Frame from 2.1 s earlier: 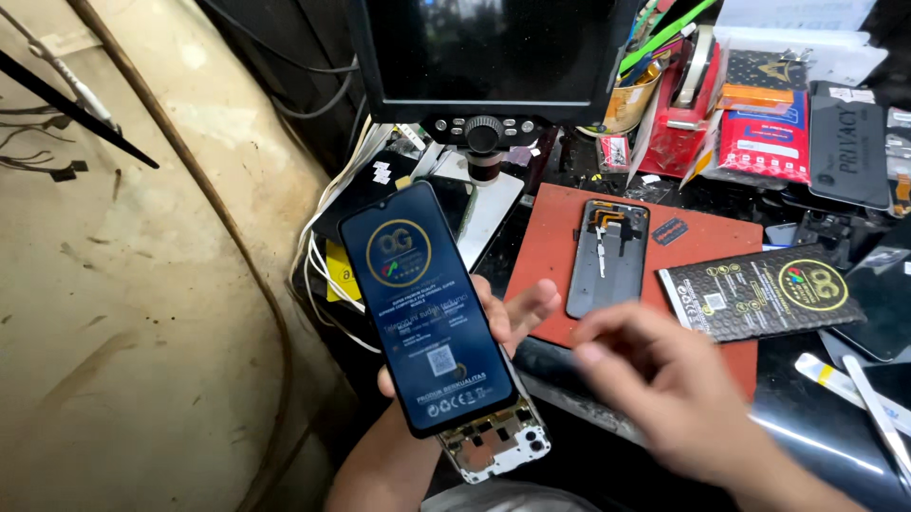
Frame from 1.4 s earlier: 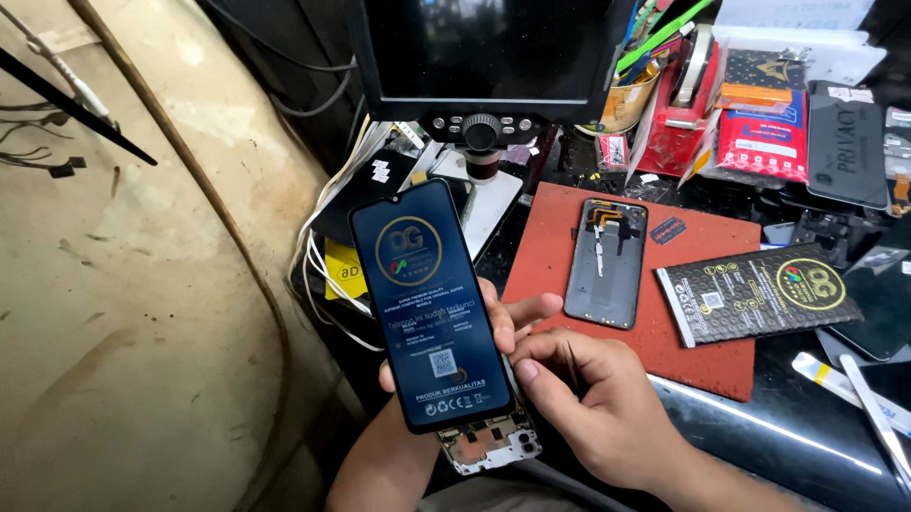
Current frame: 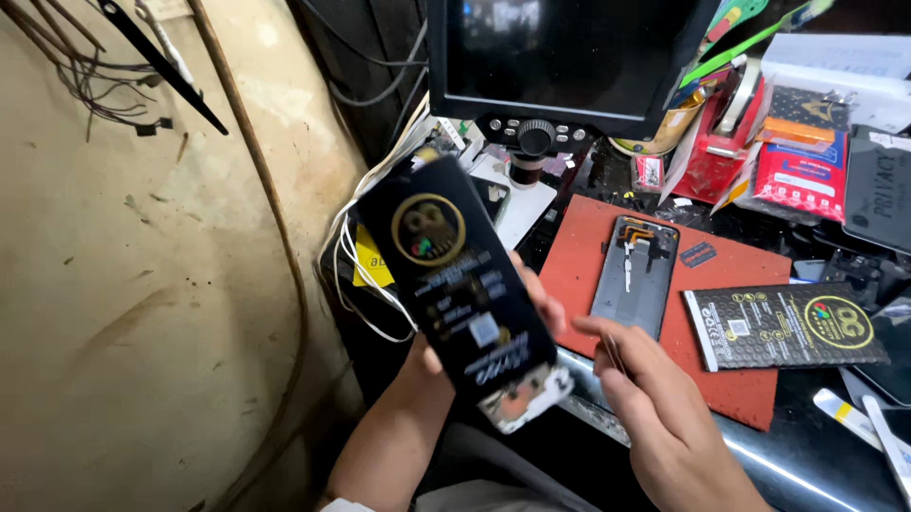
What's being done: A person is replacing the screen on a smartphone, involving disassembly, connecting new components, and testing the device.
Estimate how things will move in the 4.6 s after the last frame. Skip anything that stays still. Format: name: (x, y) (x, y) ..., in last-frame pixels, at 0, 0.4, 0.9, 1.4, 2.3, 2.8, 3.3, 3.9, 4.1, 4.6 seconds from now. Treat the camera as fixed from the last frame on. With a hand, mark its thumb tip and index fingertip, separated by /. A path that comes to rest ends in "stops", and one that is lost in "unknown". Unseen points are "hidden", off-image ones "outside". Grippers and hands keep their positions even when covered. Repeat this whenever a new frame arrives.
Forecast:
replacement phone screen: (453, 277) (413, 275) (422, 328) (413, 312) (407, 330) (403, 317) (443, 283) (490, 310) (490, 311) (600, 282)
opened phone body with exposed battery: (518, 391) (546, 317) (558, 323) (559, 314) (554, 302) (553, 303) (565, 355) (612, 373) (616, 370) (624, 365)
thin metal spudger: (613, 353) (577, 371) (574, 379) (556, 379) (554, 368) (552, 360) (650, 354) (652, 346) (695, 336) (793, 313)
left hand: (431, 368)/(516, 270) (468, 354)/(452, 231) (497, 398)/(464, 268) (492, 380)/(459, 251) (495, 387)/(458, 254) (485, 374)/(442, 255) (481, 374)/(494, 251) (562, 400)/(565, 269) (579, 405)/(585, 274) (652, 343)/(641, 291)
right hand: (609, 368)/(569, 328) (592, 398)/(584, 358) (584, 406)/(583, 384) (570, 414)/(566, 397) (558, 396)/(561, 370) (558, 388)/(562, 362) (585, 359)/(603, 358) (609, 357)/(618, 346) (610, 362)/(624, 356) (679, 415)/(717, 347)

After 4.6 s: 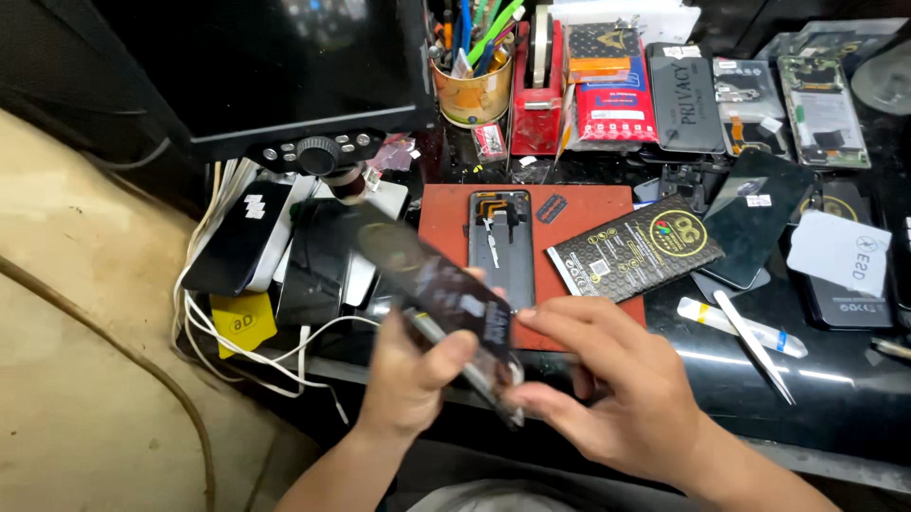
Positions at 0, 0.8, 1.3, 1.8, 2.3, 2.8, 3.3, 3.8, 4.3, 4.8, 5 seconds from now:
replacement phone screen: (420, 284) (650, 257) (632, 247) (643, 242) (643, 242) (643, 242) (643, 242) (607, 256) (672, 215) (747, 107) (778, 109)
opened phone body with exposed battery: (463, 363) (455, 334) (456, 328) (528, 190) (591, 259) (532, 192) (522, 188) (510, 186) stops
black bubble-wrap screen sleeve: (633, 250) (633, 250) (633, 250) (633, 250) (633, 250) (633, 250) (633, 250) (613, 288) (660, 244) (748, 151) (776, 144)
thin metal spudger: (608, 249) (722, 174) (696, 159) (649, 187) (689, 180) (709, 185) (795, 287) (795, 296) (795, 306) stops
left hand: (474, 335)/(467, 278) (403, 281)/(476, 261) (412, 292)/(459, 278) (509, 208)/(515, 170) (557, 206)/(627, 219) (491, 168)/(568, 173) (484, 162)/(554, 165) (474, 162)/(536, 155) stops
right hand: (514, 399)/(526, 320) (696, 198)/(714, 236) (675, 179)/(687, 188) (608, 209)/(588, 214) (646, 212)/(627, 221) (713, 193)/(694, 176) (805, 322)/(815, 299) (670, 285)/(606, 228) (701, 257)/(686, 198) (692, 113)/(746, 135) (716, 103)/(758, 130)

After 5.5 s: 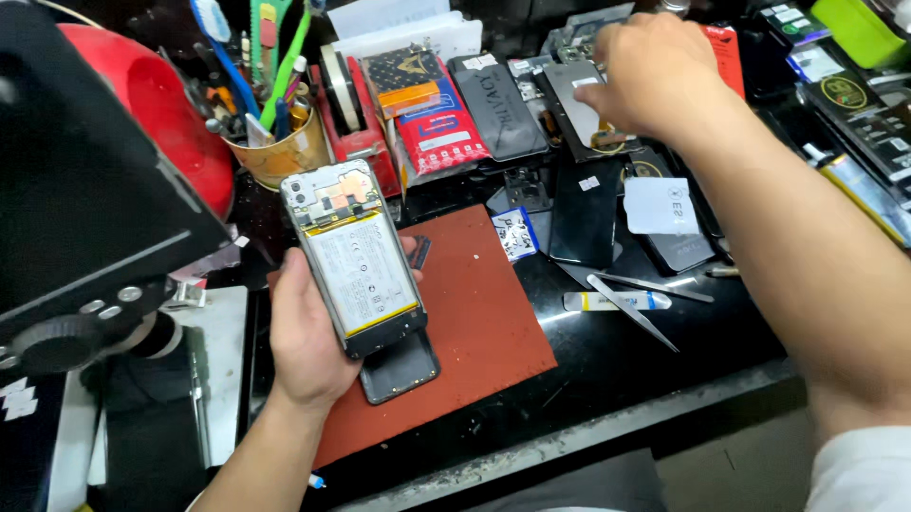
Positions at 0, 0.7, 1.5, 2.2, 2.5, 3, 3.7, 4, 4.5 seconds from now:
opened phone body with exposed battery: (353, 257) (364, 265) (373, 269) (389, 258) (397, 255) (391, 273) stops
flat pry tool with blue and yellow bands: (616, 302) (659, 311) (420, 265) (439, 275) (443, 279) (476, 333) (481, 337) (451, 329) (505, 309)
left hand: (291, 249)/(370, 211) (305, 257)/(383, 220) (317, 262)/(403, 234) (355, 278)/(397, 240) (365, 281)/(398, 244) (342, 271)/(391, 235) (339, 272)/(396, 240) (335, 269)/(423, 241) (350, 306)/(426, 249)
right hand: (575, 90)/(602, 56) (576, 315)/(581, 303) (450, 283)/(445, 281) (448, 285)/(453, 272) (449, 283)/(452, 272) (448, 299)/(459, 324) (452, 298)/(463, 326) (445, 301)/(444, 293) (447, 305)/(444, 257)

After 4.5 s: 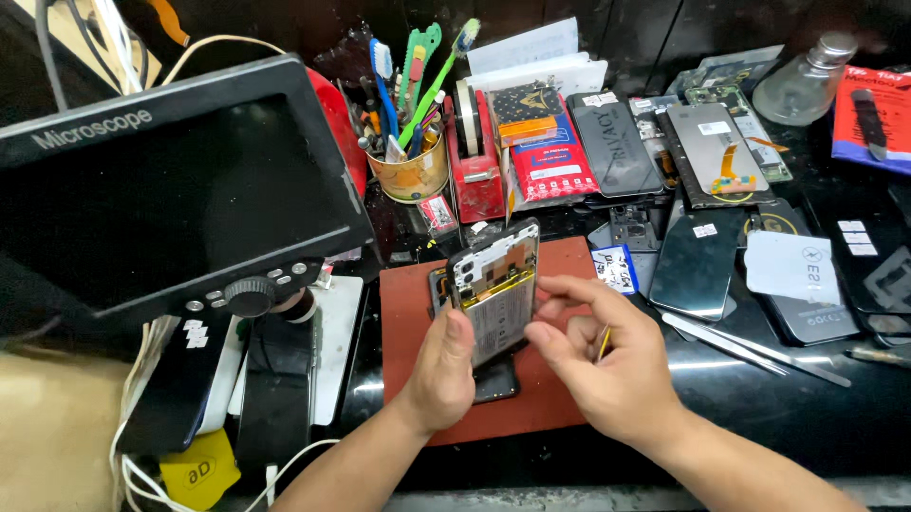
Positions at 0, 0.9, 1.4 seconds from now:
flat pry tool with blue and yellow bands: (604, 343) (570, 357) (606, 334)
left hand: (459, 314)/(528, 275) (461, 321)/(506, 259) (472, 325)/(515, 264)
right hand: (539, 330)/(542, 285) (517, 360)/(516, 302) (539, 335)/(541, 280)

